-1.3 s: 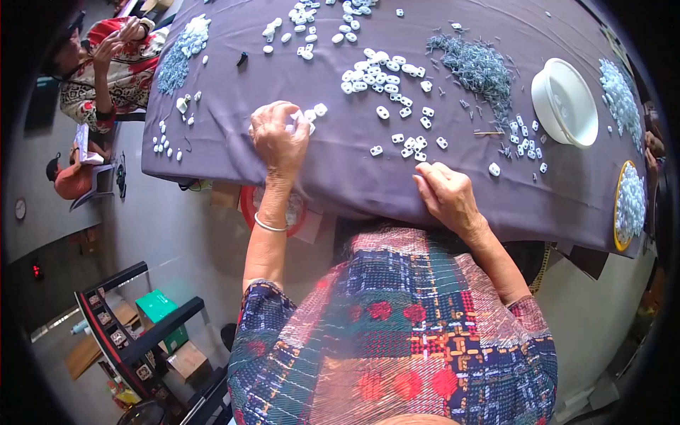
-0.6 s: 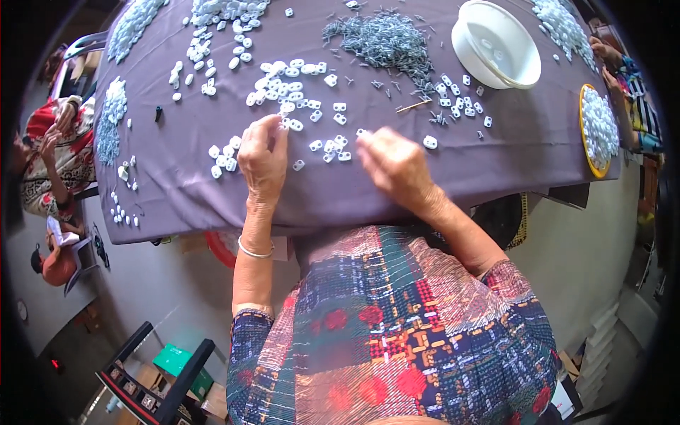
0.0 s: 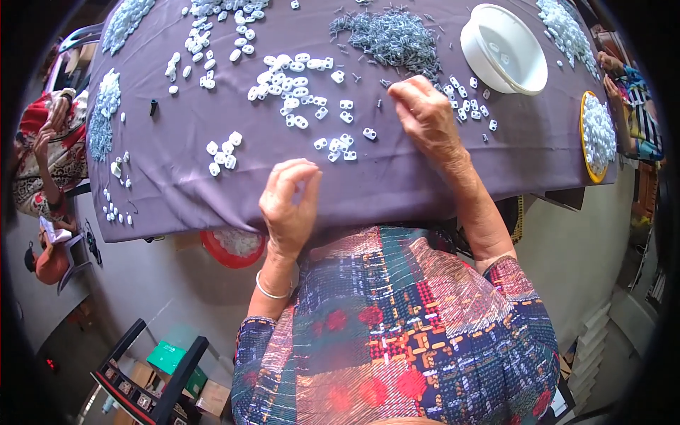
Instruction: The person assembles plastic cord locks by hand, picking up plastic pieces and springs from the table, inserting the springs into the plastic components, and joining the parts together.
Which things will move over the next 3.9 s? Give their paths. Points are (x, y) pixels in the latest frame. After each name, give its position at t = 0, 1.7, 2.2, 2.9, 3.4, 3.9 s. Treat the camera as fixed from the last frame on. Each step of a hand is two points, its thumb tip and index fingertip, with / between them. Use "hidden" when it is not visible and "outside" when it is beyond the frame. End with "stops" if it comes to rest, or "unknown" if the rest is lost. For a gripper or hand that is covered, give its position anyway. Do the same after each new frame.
white oval cord lock shell: hidden (322, 162) (326, 175) (354, 172) stops
left hand: (316, 174)/(311, 170) (331, 169)/(318, 153) (330, 181)/(327, 167) (299, 189)/(293, 182) (287, 176)/(278, 168) (303, 164)/(298, 155)
right hand: (397, 99)/(393, 91) (382, 117)/(379, 109) (383, 148)/(382, 142) (372, 163)/(374, 158) (325, 172)/(322, 165) (330, 165)/(326, 156)

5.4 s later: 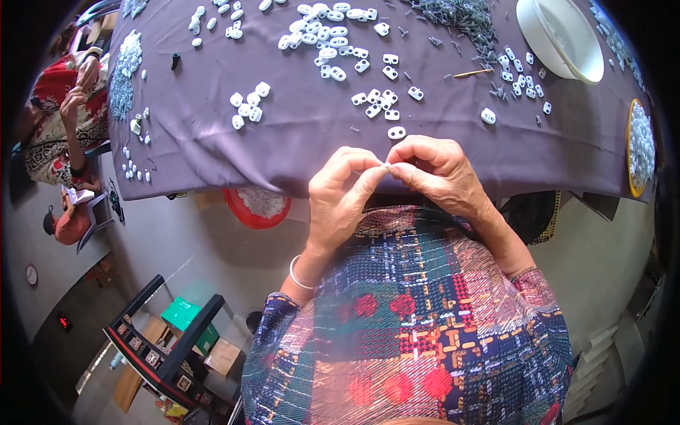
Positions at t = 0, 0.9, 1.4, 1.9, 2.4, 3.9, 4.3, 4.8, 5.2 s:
white two-hole cord lock plunger: (387, 167) (397, 148) (392, 166) (391, 166) (389, 166) (393, 146) stops
small metal spring: (355, 130) (372, 152) (382, 165) (381, 165) (380, 165) hidden (387, 146) hidden hidden
left hand: (379, 172)/(373, 167) (360, 154)/(349, 137) (379, 174)/(367, 153) (377, 172)/(365, 152) (377, 173)/(365, 155) (383, 152)/(387, 149) (373, 146)/(385, 145) (380, 148)/(385, 145) (384, 149)/(388, 143)
right hand: (394, 167)/(393, 164) (404, 144)/(403, 146) (399, 165)/(394, 162) (398, 165)/(393, 162) (393, 167)/(391, 165) (397, 143)/(394, 148) stops

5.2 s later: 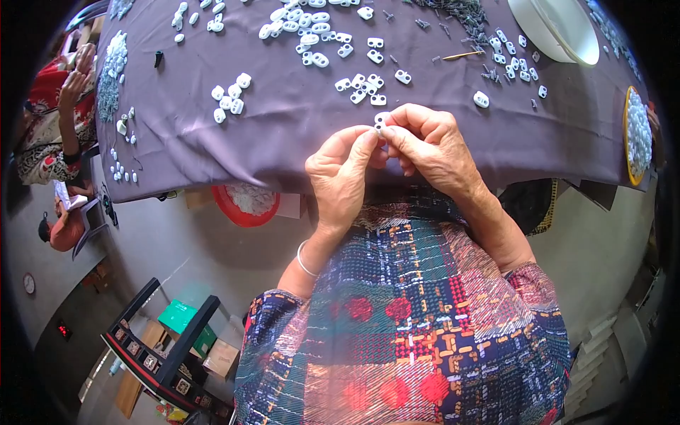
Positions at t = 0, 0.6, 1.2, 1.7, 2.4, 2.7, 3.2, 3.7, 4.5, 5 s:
white oval cord lock shell: (382, 117) (382, 117) (383, 117) (353, 120) (349, 120) (354, 122) (350, 136) (353, 137) (348, 124) hidden
white two-hole cord lock plunger: (379, 127) (383, 128) (411, 108) (410, 108) (409, 109) (411, 111) (380, 132) (379, 130) (393, 114) (382, 100)
small metal spring: hidden hidden (400, 109) (400, 110) (399, 112) (401, 115) (369, 137) (368, 134) (381, 118) hidden
left hand: (372, 136)/(375, 130) (373, 134)/(372, 123) (375, 125)/(369, 111) (346, 128)/(340, 118) (345, 125)/(344, 112) (345, 122)/(346, 112) (335, 139)/(341, 130) (342, 140)/(343, 127) (344, 134)/(329, 125) (362, 127)/(353, 122)
right hand: (384, 127)/(382, 130) (388, 120)/(385, 126) (414, 108)/(410, 112) unknown

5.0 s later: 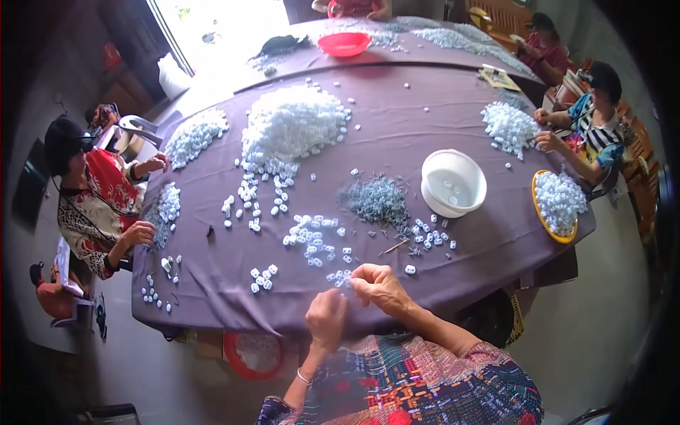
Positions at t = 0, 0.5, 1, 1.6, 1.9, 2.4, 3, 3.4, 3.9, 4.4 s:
white two-hole cord lock plunger: (352, 279) (359, 271) (358, 272) (363, 273) (366, 274) (370, 276) (367, 287) (370, 285) (369, 275) (370, 274)
left hand: (343, 298)/(337, 295) (333, 284)/(328, 282) (338, 278)/(333, 277) (343, 285)/(337, 282) (344, 282)/(338, 280) (347, 287)/(341, 284) (335, 299)/(331, 299) (333, 297)/(329, 296) (332, 289)/(326, 287) (327, 290)/(322, 285)
right hand: (351, 281)/(349, 282) (357, 275)/(356, 277) (359, 271)/(357, 273) (369, 274)/(368, 276) (368, 269)/(368, 271) (371, 275)/(371, 277) (368, 287)/(365, 289) (374, 281)/(370, 283) (374, 274)/(369, 274) (374, 273)/(370, 275)

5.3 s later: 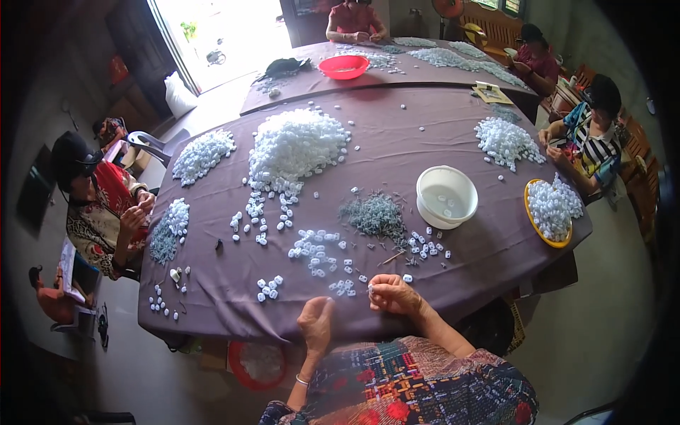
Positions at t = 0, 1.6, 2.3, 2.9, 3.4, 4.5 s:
white oval cord lock shell: hidden (328, 303) (326, 305) (341, 308) (346, 311) (348, 311)
white two-hole cord lock plunger: (371, 289) (370, 293) (376, 297) (356, 303) (354, 304) (352, 306)
left hand: (329, 303)/(325, 300) (328, 302)/(326, 301) (323, 303)/(321, 299) (335, 308)/(340, 305) (338, 311)/(343, 308) (344, 312)/(346, 307)
right hand: (374, 286)/(370, 287) (375, 291)/(372, 291) (380, 292)/(377, 295) (359, 302)/(362, 304) (357, 305)/(360, 305) (355, 307)/(358, 307)

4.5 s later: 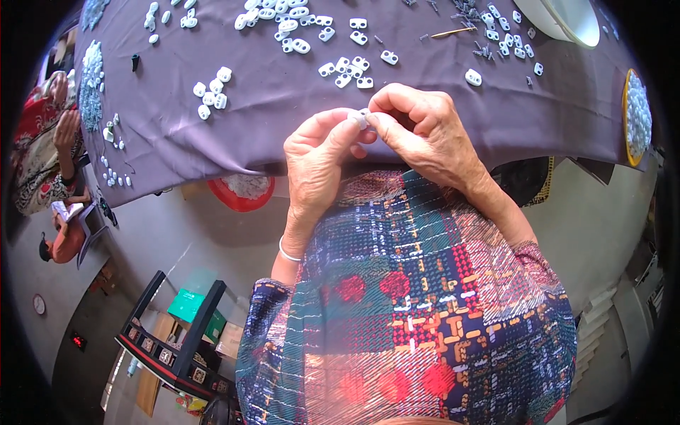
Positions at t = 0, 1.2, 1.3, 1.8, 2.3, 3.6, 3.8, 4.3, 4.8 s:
white oval cord lock shell: (358, 120) (351, 112) (347, 108) (338, 106) (353, 104) (320, 115) (229, 98) (203, 79) (196, 79)
white two-hole cord lock plunger: (365, 113) (357, 109) (353, 104) (343, 101) (354, 99) (322, 115) (229, 97) (203, 78) (196, 77)
left hand: (351, 122)/(354, 112) (350, 118)/(352, 109) (346, 113)/(349, 106) (326, 105)/(338, 98) (337, 104)/(348, 100) (317, 112)/(318, 110) (240, 95)/(231, 97) (216, 82)/(203, 78) (337, 93)/(329, 81)
right hand: (373, 116)/(377, 115) (364, 111)/(364, 114) (361, 109)/(362, 107) (357, 110)/(357, 91) (364, 113)/(374, 99) (370, 120)/(363, 86) (388, 90)/(386, 69) (407, 57)/(403, 44) (387, 41)/(392, 38)

